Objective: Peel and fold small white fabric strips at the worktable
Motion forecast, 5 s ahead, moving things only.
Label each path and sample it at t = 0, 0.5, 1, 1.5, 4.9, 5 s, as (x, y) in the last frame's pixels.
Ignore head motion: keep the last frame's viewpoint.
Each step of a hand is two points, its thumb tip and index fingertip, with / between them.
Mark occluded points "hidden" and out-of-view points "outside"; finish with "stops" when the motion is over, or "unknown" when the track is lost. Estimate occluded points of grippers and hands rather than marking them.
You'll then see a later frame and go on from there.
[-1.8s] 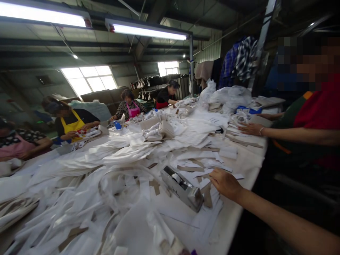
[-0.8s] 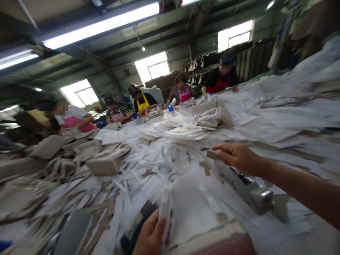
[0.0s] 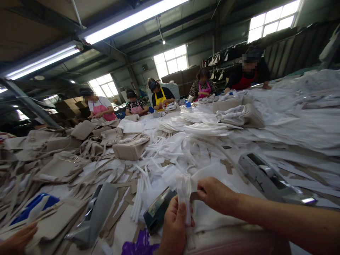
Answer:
handbag with white-wrapped handles: (217, 222) (216, 225) (218, 224) (217, 214) hidden (212, 203)
left hand: (184, 200)/(188, 200) (185, 200)/(189, 200) (187, 203)/(178, 191) (191, 213)/(173, 189) unknown
right hand: (199, 194)/(200, 200) (197, 197)/(197, 202) (187, 203)/(192, 210) (190, 215)/(186, 218) (183, 209)/(186, 206) (190, 217)/(190, 214)

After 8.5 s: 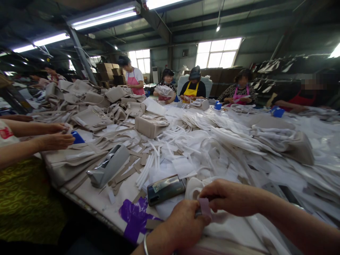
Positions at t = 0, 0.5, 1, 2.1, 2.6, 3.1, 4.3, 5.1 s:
handbag with white-wrapped handles: (225, 231) (224, 230) (224, 231) (223, 229) (216, 212) (214, 216) (220, 234) (221, 232)
left hand: (209, 220)/(213, 220) (209, 221)/(211, 219) (209, 222)/(208, 219) (207, 222)/(214, 216) (214, 214)/(213, 216) (212, 217)/(202, 224) (208, 220)/(201, 225) (206, 221)/(205, 224)
right hand: (215, 211)/(205, 211) (210, 203)/(209, 210) (203, 204)/(203, 206) (202, 206)/(210, 213) (201, 207)/(206, 209) (201, 210)/(207, 209) (203, 209)/(207, 214) (205, 204)/(206, 210)

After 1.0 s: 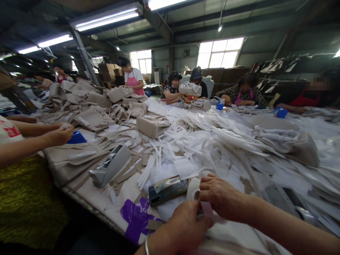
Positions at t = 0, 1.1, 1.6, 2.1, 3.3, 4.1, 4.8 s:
handbag with white-wrapped handles: (227, 233) (226, 231) (219, 214) (216, 218) (223, 236) (223, 235) (226, 235)
left hand: (211, 224)/(210, 221) (209, 224)/(216, 218) (216, 216)/(215, 218) (215, 218)/(204, 226) (210, 222)/(203, 227) (208, 223)/(207, 226) (212, 231)/(209, 229)
right hand: (205, 205)/(205, 208) (204, 208)/(212, 215) (203, 208)/(208, 211) (203, 211)/(209, 211) (205, 211)/(210, 216) (207, 205)/(209, 212) (209, 208)/(212, 213)

